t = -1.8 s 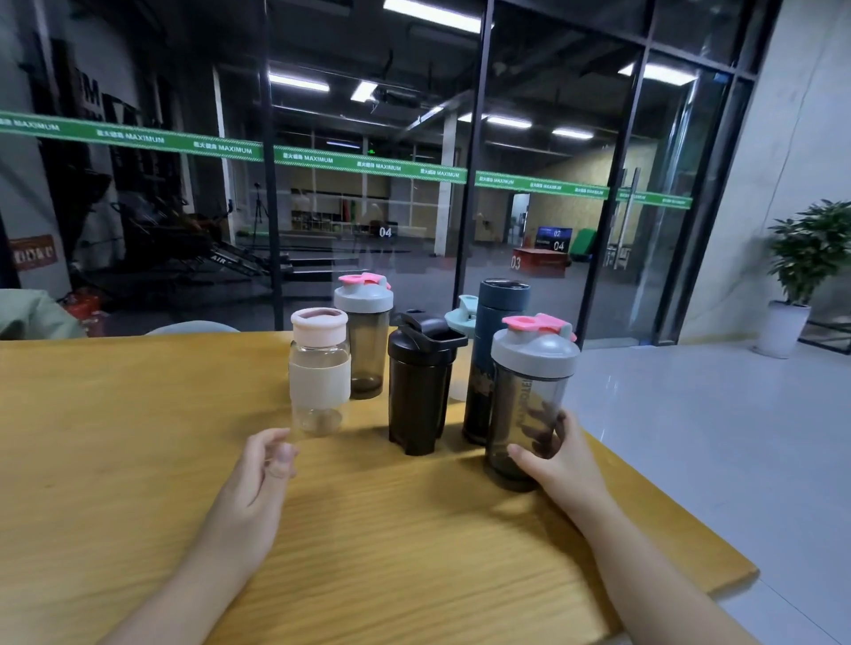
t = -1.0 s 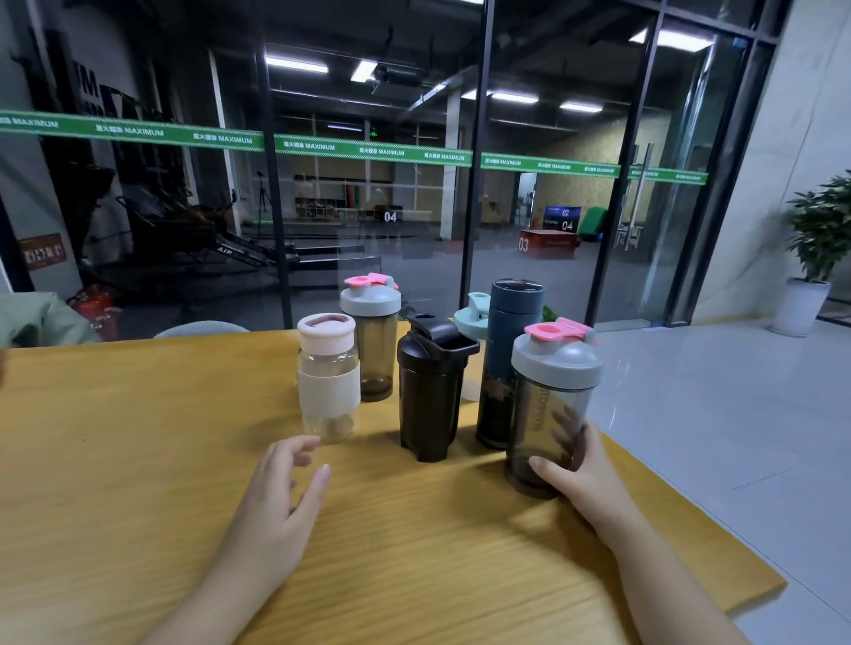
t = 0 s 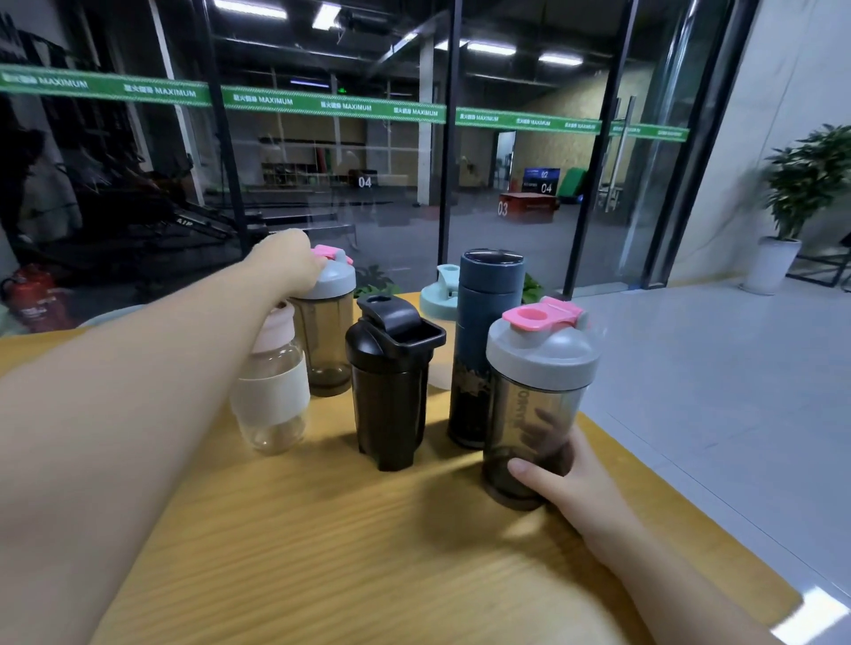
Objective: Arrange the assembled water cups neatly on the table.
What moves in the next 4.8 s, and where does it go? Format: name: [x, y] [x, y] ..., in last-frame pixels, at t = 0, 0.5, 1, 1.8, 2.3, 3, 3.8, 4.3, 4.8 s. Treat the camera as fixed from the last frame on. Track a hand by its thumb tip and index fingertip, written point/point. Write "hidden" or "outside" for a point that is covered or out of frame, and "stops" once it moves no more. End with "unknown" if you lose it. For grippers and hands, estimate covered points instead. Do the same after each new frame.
smoky shaker bottle with gray lid and pink cap: [326, 323] [329, 304] [340, 238] [327, 125] [451, 222] [584, 443] [629, 485] [626, 490] [630, 481]
black sport shaker bottle: [391, 387] [391, 387] [391, 387] [391, 387] [391, 387] [391, 387] [391, 387] [388, 394] [386, 409]
left hand: [314, 255]/[299, 253] [311, 247]/[301, 241] [314, 194]/[305, 158] [270, 3]/outside outside [514, 356]/[523, 278] [410, 364]/[413, 289] [397, 343]/[414, 303] [424, 340]/[400, 313]
right hand: [510, 473]/[526, 409] [513, 477]/[526, 417] [526, 460]/[559, 395] [510, 301]/[562, 214] [405, 188]/[530, 34] [566, 461]/[639, 304] [631, 517]/[722, 380] [633, 509]/[708, 380] [627, 495]/[709, 370]

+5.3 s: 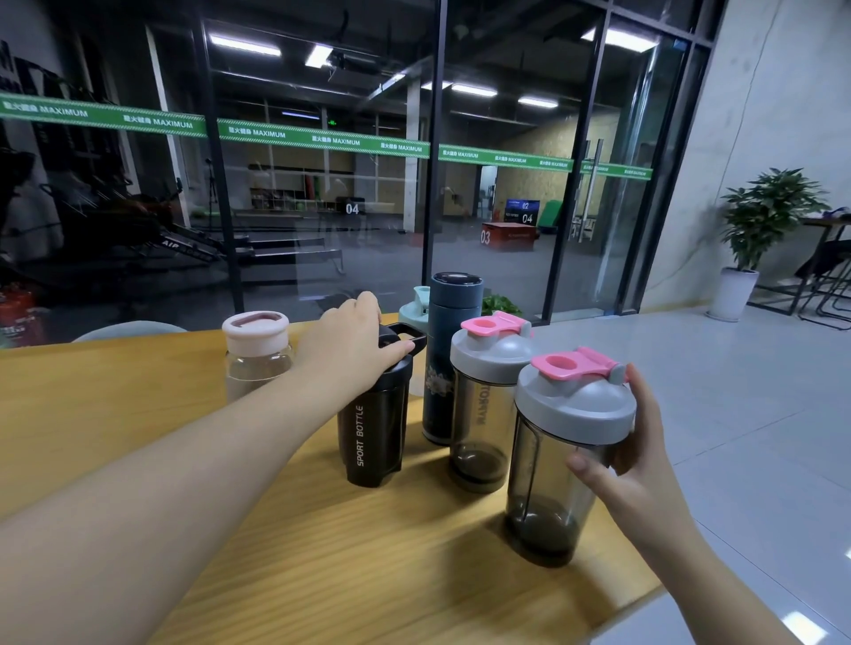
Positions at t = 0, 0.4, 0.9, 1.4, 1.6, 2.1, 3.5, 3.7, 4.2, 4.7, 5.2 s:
frosted shaker bottle with teal lid: [415, 330] [415, 330] [415, 330] [415, 330] [415, 330] [415, 330] [407, 322] [399, 303] [372, 198] [356, 187] [392, 319]
left hand: [413, 334]/[373, 320] [406, 334]/[378, 317] [372, 295]/[362, 300] [382, 291]/[387, 278] [402, 293]/[412, 272] [410, 308]/[431, 283] [411, 312]/[417, 292] [404, 288]/[405, 263] [381, 179]/[372, 133] [389, 103]/[367, 88] [432, 240]/[406, 203]
right hand: [573, 481]/[617, 359] [565, 458]/[646, 365] [593, 383]/[573, 366] [472, 321]/[465, 302] [458, 331]/[446, 298] [453, 307]/[443, 268] [453, 304]/[440, 271] [447, 298]/[436, 266] [413, 250]/[416, 178] [343, 216]/[394, 107] [346, 335]/[411, 219]

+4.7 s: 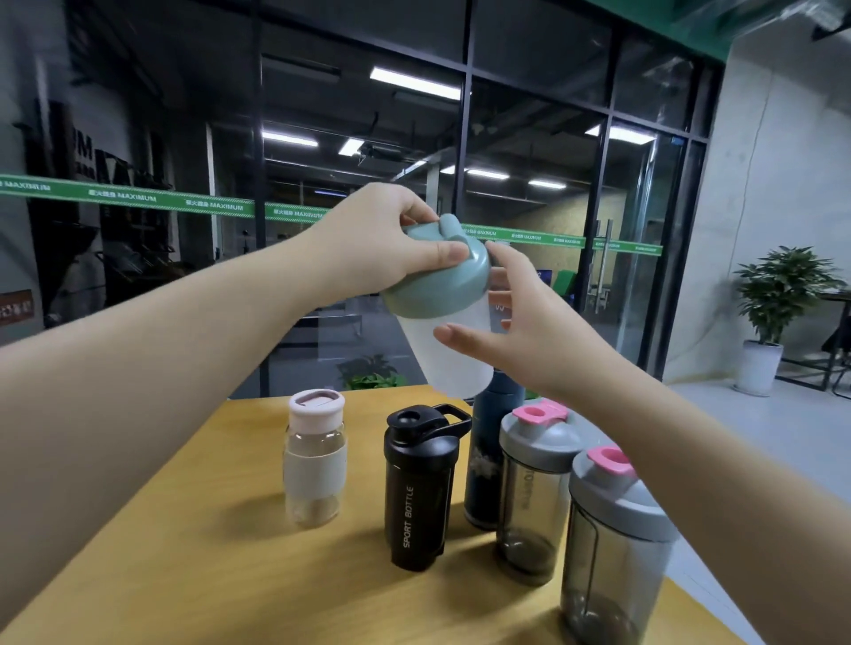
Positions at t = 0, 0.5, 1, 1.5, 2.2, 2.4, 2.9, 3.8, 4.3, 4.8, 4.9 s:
frosted shaker bottle with teal lid: [444, 306] [476, 420] [497, 567] [502, 599] [502, 603] [499, 601] [497, 597] [498, 598] [499, 599] [513, 608] [517, 611]
clear bottle with pale pink lid and white sleeve: [315, 460] [315, 460] [315, 460] [315, 460] [315, 460] [319, 460] [316, 461] [291, 484] [287, 494] [335, 525] [355, 534]
left hand: [473, 243]/[449, 226] [508, 350]/[479, 314] [506, 481]/[502, 437] [494, 525]/[502, 481] [394, 445]/[399, 423] [336, 433]/[316, 391] [330, 427]/[310, 407] [335, 452]/[308, 428] [326, 463]/[318, 437] [372, 477]/[360, 428] [397, 486]/[384, 430]
right hand: [432, 328]/[469, 239] [435, 431]/[484, 328] [474, 570]/[495, 456] [487, 603]/[519, 507] [495, 631]/[503, 509] [489, 626]/[504, 502] [489, 622]/[506, 500] [489, 624]/[507, 500] [481, 641]/[507, 499] [495, 637]/[519, 502] [497, 640]/[521, 503]

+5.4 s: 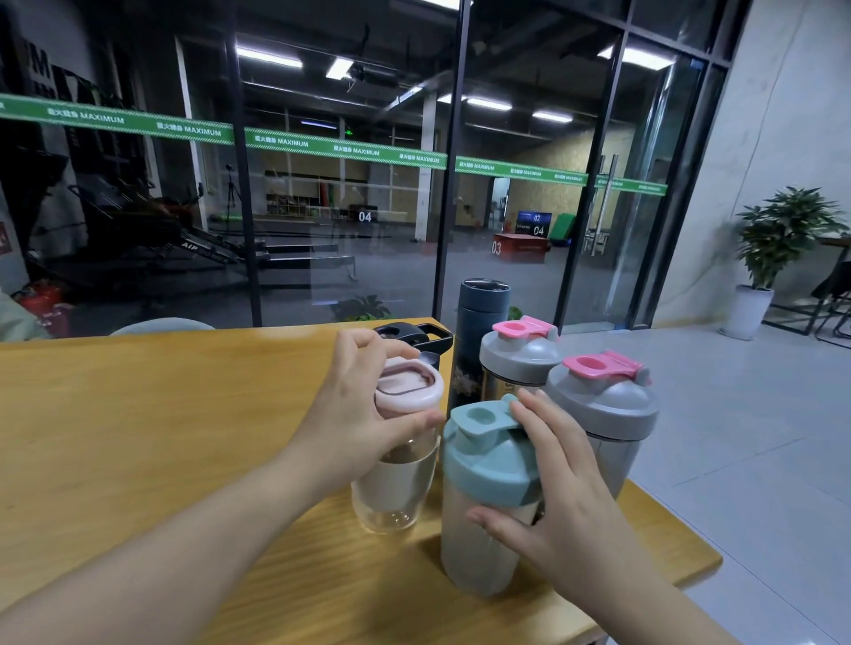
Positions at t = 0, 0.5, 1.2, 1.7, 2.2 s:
clear bottle with pale pink lid and white sleeve: [398, 452] [416, 451] [427, 451] [439, 444] [439, 434]
left hand: [450, 421]/[425, 358] [454, 401]/[437, 358] [442, 403]/[438, 386] [447, 395]/[451, 376] [396, 335]/[379, 309]
right hand: [464, 506]/[505, 397] [463, 502]/[506, 397] [480, 495]/[521, 407] [482, 498]/[522, 406] [475, 494]/[515, 407]

